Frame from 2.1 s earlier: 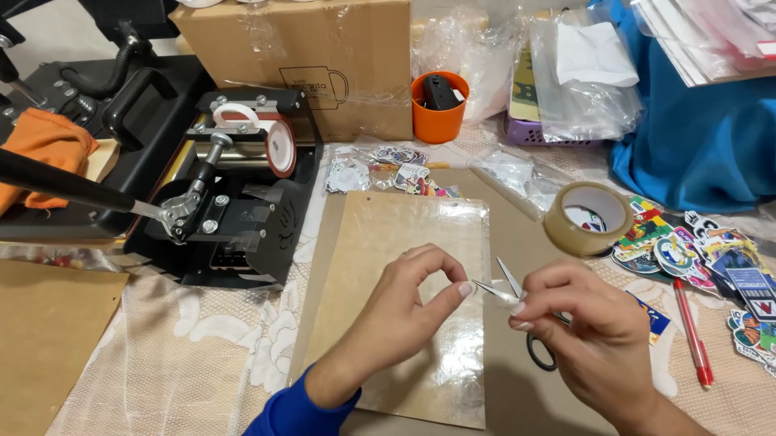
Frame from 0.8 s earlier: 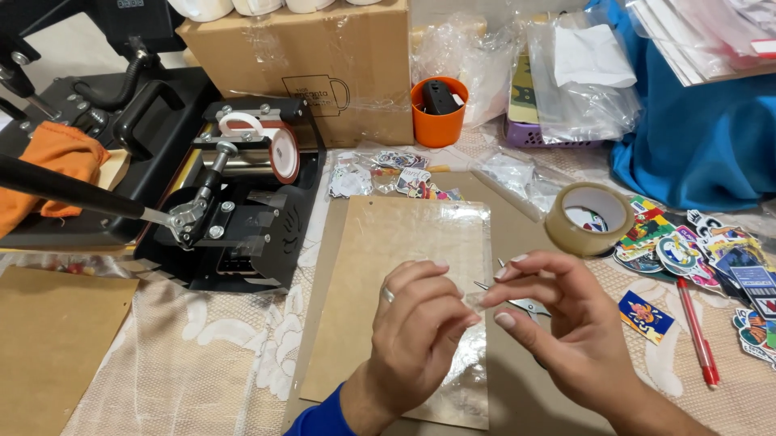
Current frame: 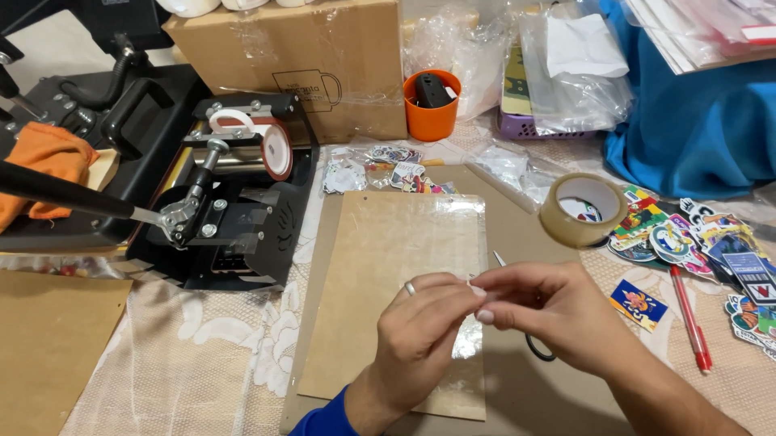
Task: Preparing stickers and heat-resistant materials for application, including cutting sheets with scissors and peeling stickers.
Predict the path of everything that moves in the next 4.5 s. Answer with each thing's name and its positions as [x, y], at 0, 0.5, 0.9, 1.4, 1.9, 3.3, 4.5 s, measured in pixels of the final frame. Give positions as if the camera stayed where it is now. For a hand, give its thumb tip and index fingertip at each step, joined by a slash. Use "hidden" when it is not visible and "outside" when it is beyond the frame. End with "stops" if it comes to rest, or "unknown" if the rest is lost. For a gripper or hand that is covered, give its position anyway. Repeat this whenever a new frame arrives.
glossy brown sheet with punched holes: [398, 291] [398, 291] [399, 304] [399, 301] [390, 320] hidden [376, 197]
black-handled scissors: [521, 300] [521, 300] [521, 300] [519, 296] [535, 317] [520, 254] [535, 254]
left hand: [470, 303]/[480, 296] [320, 313]/[306, 286] [295, 322]/[328, 319] [364, 347]/[369, 349] [197, 311]/[184, 313] unknown
right hand: [481, 314]/[472, 289] [540, 376]/[528, 377] [486, 370]/[483, 341] [551, 331]/[530, 285] [570, 344]/[558, 326] [494, 295]/[507, 291] [504, 295]/[525, 299]

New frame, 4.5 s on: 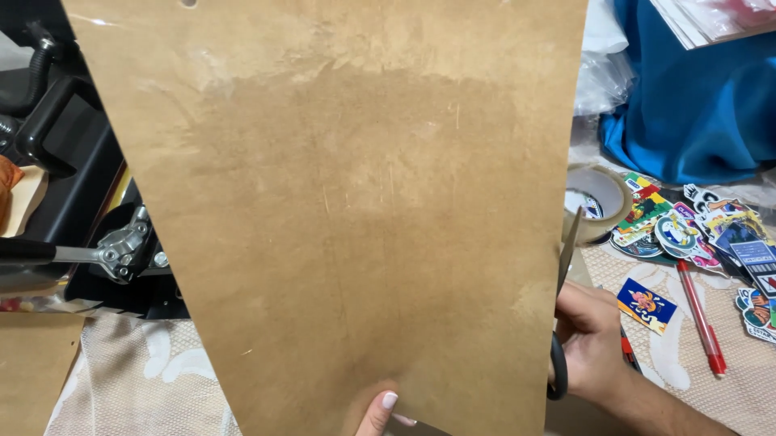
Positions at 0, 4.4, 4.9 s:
black-handled scissors: [559, 297] [557, 264] [600, 241]
right hand: [513, 325]/[536, 326] [542, 277]/[527, 245] [621, 236]/[599, 205]

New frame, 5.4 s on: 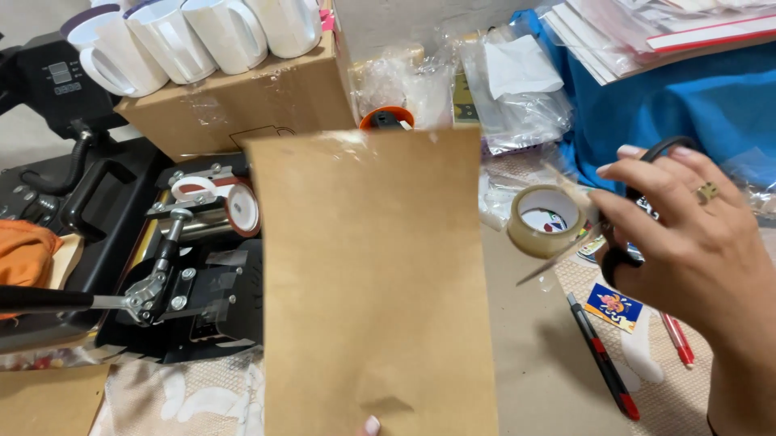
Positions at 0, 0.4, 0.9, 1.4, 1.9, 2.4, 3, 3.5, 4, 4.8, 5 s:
glossy brown sheet with punched holes: [376, 297] [404, 359] [400, 374] [400, 374] [400, 374] [400, 374] [412, 362] [405, 343] [375, 320] [373, 312] [373, 308]
black-handled scissors: [592, 233] [540, 303] [503, 338] [507, 315] [518, 305] [506, 296] [491, 292] [546, 230] [513, 313] [515, 319] [519, 301]
clear tape scrap: [570, 182] [480, 284] [425, 316] [388, 350] [226, 420] hidden hidden hidden hidden hidden hidden
left hand: [300, 432]/[306, 414] [342, 381]/[345, 363] [411, 326]/[407, 312] [384, 352]/[379, 352] [226, 423]/[209, 426] [280, 378]/[294, 367] [330, 291]/[323, 292] [337, 313]/[346, 298] [313, 319]/[324, 320] [308, 324]/[317, 321] [304, 326]/[312, 321]
right hand: [625, 226]/[597, 199] [555, 294]/[533, 281] [545, 335]/[498, 319] [553, 336]/[504, 304] [561, 330]/[520, 292] [494, 319]/[508, 311] [475, 319]/[496, 313] [516, 248]/[530, 247] [493, 337]/[502, 324] [499, 336]/[518, 332] [497, 320]/[511, 315]

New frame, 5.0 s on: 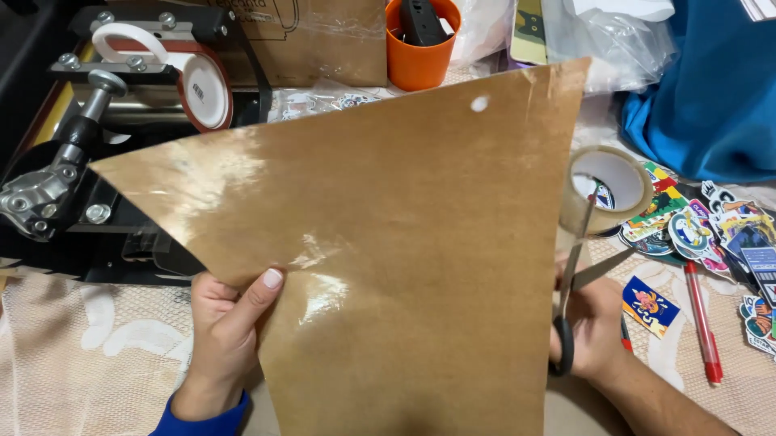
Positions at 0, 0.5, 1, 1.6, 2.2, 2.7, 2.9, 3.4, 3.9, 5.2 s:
glossy brown sheet with punched holes: [394, 285] [387, 263] [386, 282] [396, 294] stops
black-handled scissors: [565, 291] [556, 311] [549, 314] [553, 306] [554, 305] [554, 306] [553, 305] [552, 300] [547, 290] [561, 273]
left hand: [276, 274]/[288, 268] [264, 273]/[276, 257] [271, 276]/[280, 265] [279, 280]/[287, 270] [281, 283]/[290, 272] [283, 283]/[292, 271] [284, 282]/[293, 273] [284, 282]/[293, 272] [283, 282]/[293, 275] [287, 278]/[300, 277]
right hand: [533, 309]/[546, 304] [520, 332]/[531, 325] [517, 344]/[532, 328] [509, 335]/[537, 328] [512, 327]/[545, 331] [512, 329]/[536, 325] [511, 329]/[542, 330] [509, 329]/[535, 327] [505, 322]/[524, 317] [532, 291]/[535, 270]

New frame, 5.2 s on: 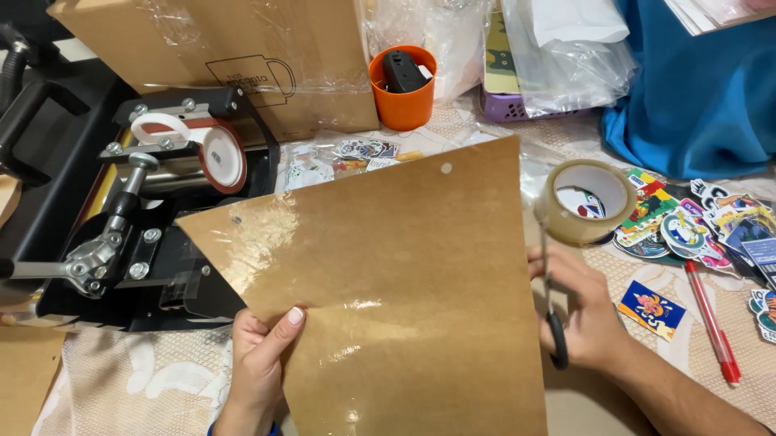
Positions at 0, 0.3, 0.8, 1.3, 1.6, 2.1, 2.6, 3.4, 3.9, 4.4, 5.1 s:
glossy brown sheet with punched holes: [398, 321] [407, 330] [417, 339] [417, 340] [416, 339] [416, 338] [416, 338] [412, 339] [421, 348] [422, 350] [405, 327]
black-handled scissors: [547, 285] [548, 300] [556, 291] [557, 286] [556, 284] [555, 284] [556, 282] [584, 263] [573, 277] [576, 271] [603, 243]
left hand: [299, 312]/[311, 311] [314, 316]/[323, 334] [323, 321]/[334, 315] [323, 322]/[335, 318] [323, 322]/[334, 319] [323, 322]/[334, 322] [326, 323]/[322, 344] [318, 320]/[330, 314] [334, 324]/[340, 338] [338, 326]/[334, 343] [336, 309]/[340, 304]
right hand: [522, 305]/[523, 284] [514, 320]/[522, 309] [515, 321]/[542, 319] [516, 318]/[546, 323] [517, 318]/[550, 324] [521, 314]/[550, 324] [524, 313]/[551, 323] [543, 275]/[553, 274] [530, 300]/[542, 290] [526, 298]/[549, 297] [556, 263]/[574, 244]

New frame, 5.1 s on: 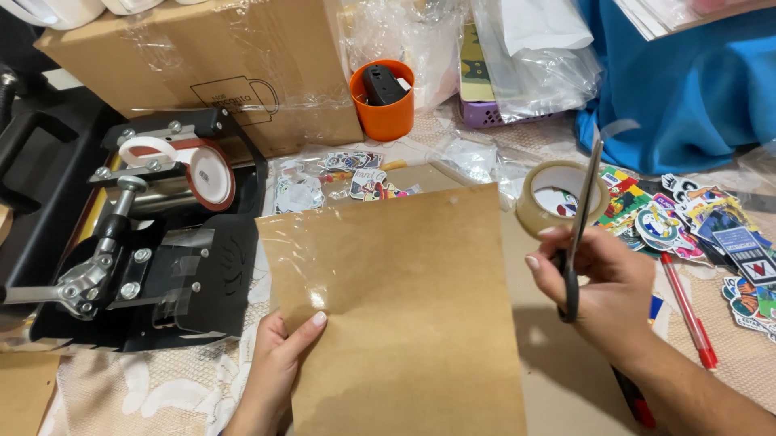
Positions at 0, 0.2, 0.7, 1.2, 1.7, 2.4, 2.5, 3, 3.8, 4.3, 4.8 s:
glossy brown sheet with punched holes: [394, 333] [400, 342] [394, 365] stops
black-handled scissors: [574, 242] [559, 267] [463, 323] [471, 315] [490, 267] [494, 285] stops
clear tape scrap: [616, 128] [551, 186] [415, 306] [420, 317] [377, 305] [458, 347] [464, 347] [470, 342] hidden hidden hidden
left hand: [324, 319]/[329, 314] [327, 314]/[331, 302] [374, 346]/[360, 308] [404, 320]/[413, 326] [374, 327]/[376, 314] [465, 398]/[466, 409] [489, 419]/outside [457, 348]/[412, 295] [390, 397]/[382, 328] [180, 427]/[181, 405] [187, 433]/[194, 429]
right hand: [531, 263]/[546, 244] [520, 279]/[539, 259] [475, 316]/[469, 305] [494, 301]/[469, 298] [498, 307]/[497, 265] [488, 319]/[456, 311] [484, 326]/[460, 312] [489, 345]/[503, 324] [520, 291]/[529, 264] [512, 281]/[512, 248] [476, 325]/[465, 285]

